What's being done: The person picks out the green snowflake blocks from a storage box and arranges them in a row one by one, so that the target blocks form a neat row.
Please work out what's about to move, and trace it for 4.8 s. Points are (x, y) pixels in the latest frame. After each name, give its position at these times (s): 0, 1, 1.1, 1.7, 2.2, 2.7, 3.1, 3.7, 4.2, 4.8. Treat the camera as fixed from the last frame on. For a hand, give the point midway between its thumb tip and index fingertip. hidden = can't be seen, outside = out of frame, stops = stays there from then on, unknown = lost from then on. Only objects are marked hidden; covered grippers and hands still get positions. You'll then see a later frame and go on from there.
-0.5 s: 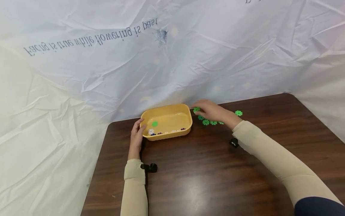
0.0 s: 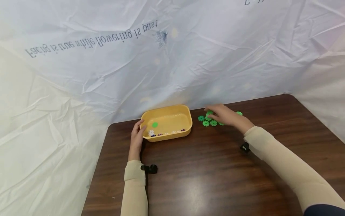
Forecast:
green snowflake block: (210, 113) (231, 119) (231, 119) (230, 120) stops
green snowflake block: (155, 125) (155, 125) (155, 125) (155, 125) (155, 125) (155, 125) (155, 125) (155, 124) (161, 126) (167, 127)
right hand: (207, 115) (229, 122) (229, 122) (229, 124) (229, 124) (217, 117) (184, 118) (157, 125) (165, 127) (170, 126)

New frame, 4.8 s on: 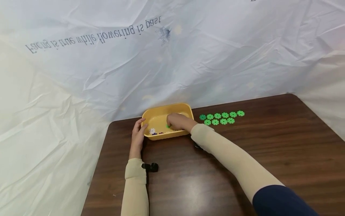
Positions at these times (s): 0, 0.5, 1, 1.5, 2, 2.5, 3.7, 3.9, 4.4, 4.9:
green snowflake block: (169, 126) (169, 125) (168, 124) (174, 118) (187, 116) (218, 111) (241, 118) stops
right hand: (172, 125) (172, 127) (170, 128) (171, 121) (185, 119) (216, 113) (240, 121) (241, 121) (242, 121) (244, 121)

